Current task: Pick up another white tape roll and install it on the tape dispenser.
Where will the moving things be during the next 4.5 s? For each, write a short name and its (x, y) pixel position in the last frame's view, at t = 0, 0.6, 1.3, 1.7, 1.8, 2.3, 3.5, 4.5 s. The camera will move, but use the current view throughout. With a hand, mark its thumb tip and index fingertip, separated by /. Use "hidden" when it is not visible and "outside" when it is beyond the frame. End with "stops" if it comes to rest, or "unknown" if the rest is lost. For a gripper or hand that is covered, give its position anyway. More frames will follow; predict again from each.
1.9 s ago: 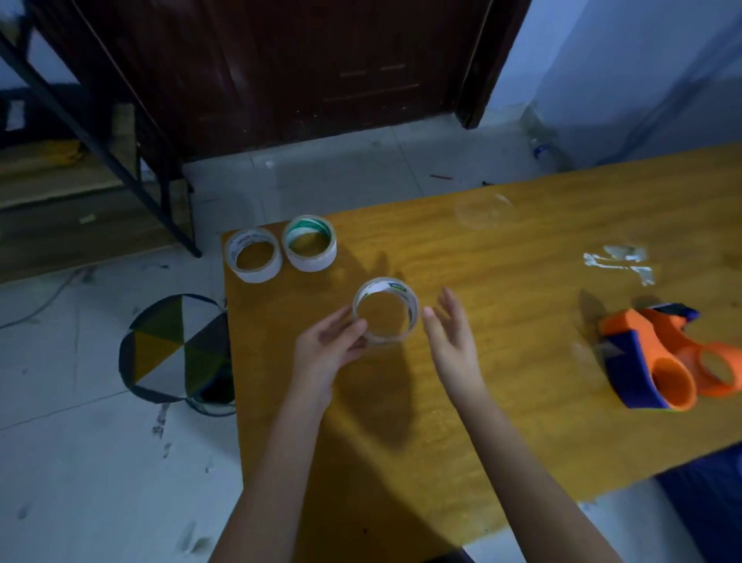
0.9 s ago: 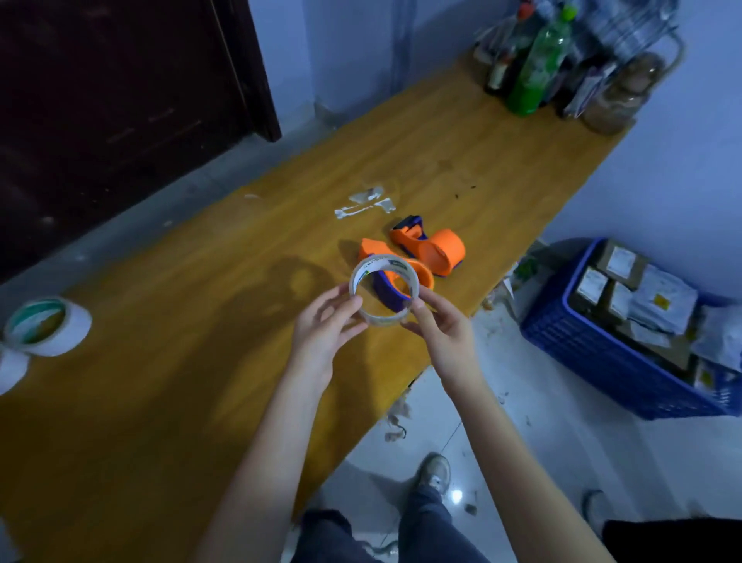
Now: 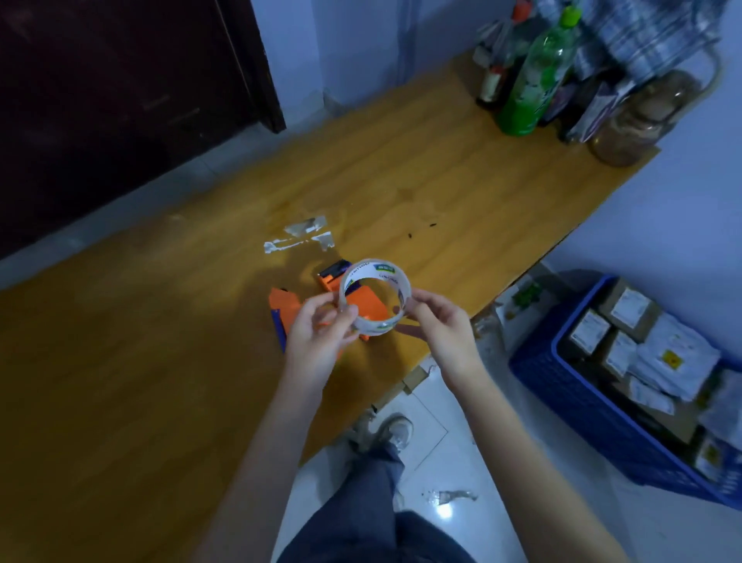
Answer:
white tape roll with green logos: (374, 297) (375, 265) (393, 258) (392, 264) (389, 268) (390, 271) (392, 301) (391, 290)
orange and blue tape dispenser: (357, 298) (357, 298) (350, 292) (356, 294) (356, 295) (378, 301) (381, 286) (395, 284)
left hand: (352, 303)/(341, 292) (357, 272)/(346, 265) (381, 298)/(353, 301) (369, 288)/(340, 288) (370, 291)/(341, 286) (375, 304)/(364, 298) (372, 296)/(360, 298) (393, 254)/(362, 256)
right hand: (407, 298)/(398, 297) (402, 261)/(393, 257) (415, 251)/(409, 244) (416, 259)/(407, 257) (414, 263)/(404, 263) (414, 263)/(405, 262) (408, 288)/(402, 281) (388, 296)/(381, 300)

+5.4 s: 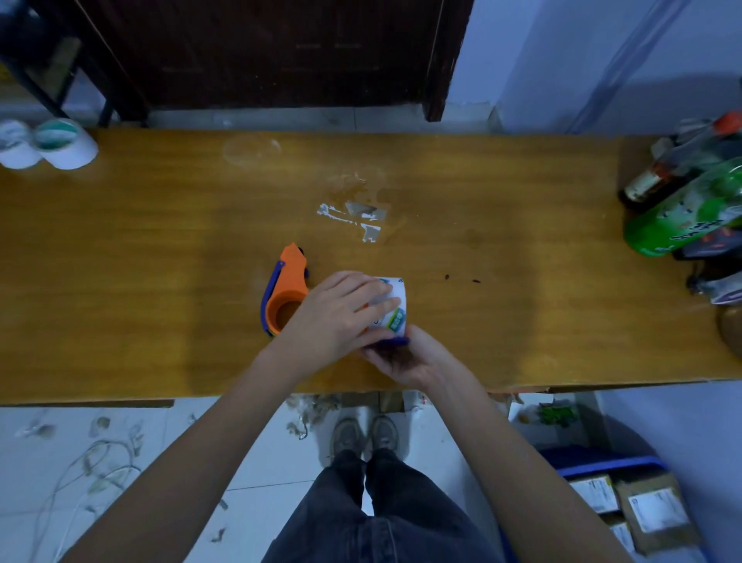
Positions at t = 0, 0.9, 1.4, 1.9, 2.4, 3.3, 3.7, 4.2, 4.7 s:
white tape roll with green logos: (386, 309) (387, 311) (379, 310) (376, 303) (376, 311) (377, 299) (377, 311) (388, 320) (396, 336)
orange and blue tape dispenser: (393, 334) (396, 334) (391, 329) (390, 329) (390, 328) (393, 320) (394, 318) (388, 300) (387, 293)
left hand: (393, 328)/(389, 302) (379, 335)/(405, 330) (370, 332)/(393, 327) (378, 315)/(384, 269) (373, 316)/(376, 291) (376, 309)/(379, 294) (377, 312)/(381, 300) (386, 330)/(386, 326) (366, 283)/(377, 293)

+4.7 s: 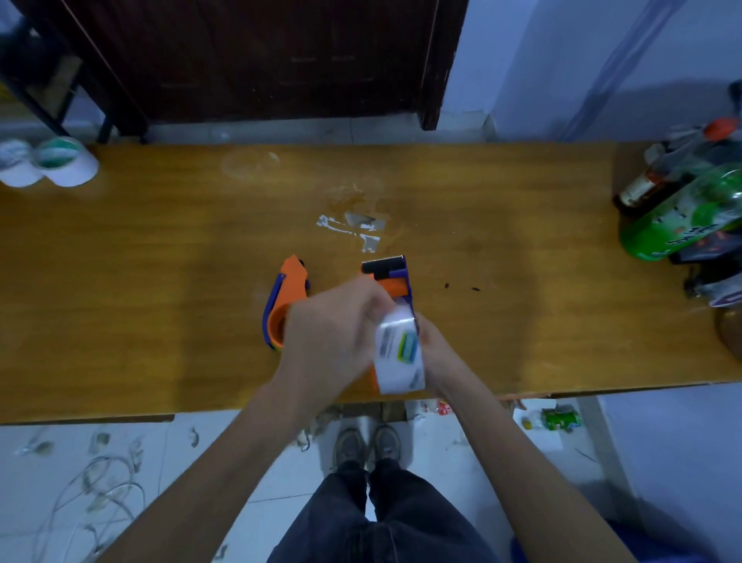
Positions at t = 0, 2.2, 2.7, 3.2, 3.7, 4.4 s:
white tape roll with green logos: (399, 348) (424, 331) (417, 330) (392, 320) (371, 333) (368, 331)
orange and blue tape dispenser: (388, 304) (390, 294) (387, 296) (373, 289) (364, 303) (363, 304)
left hand: (368, 297)/(379, 307) (365, 293)/(374, 274) (365, 294)/(376, 286) (357, 304)/(357, 291) (342, 308)/(325, 294) (347, 327)/(336, 305)

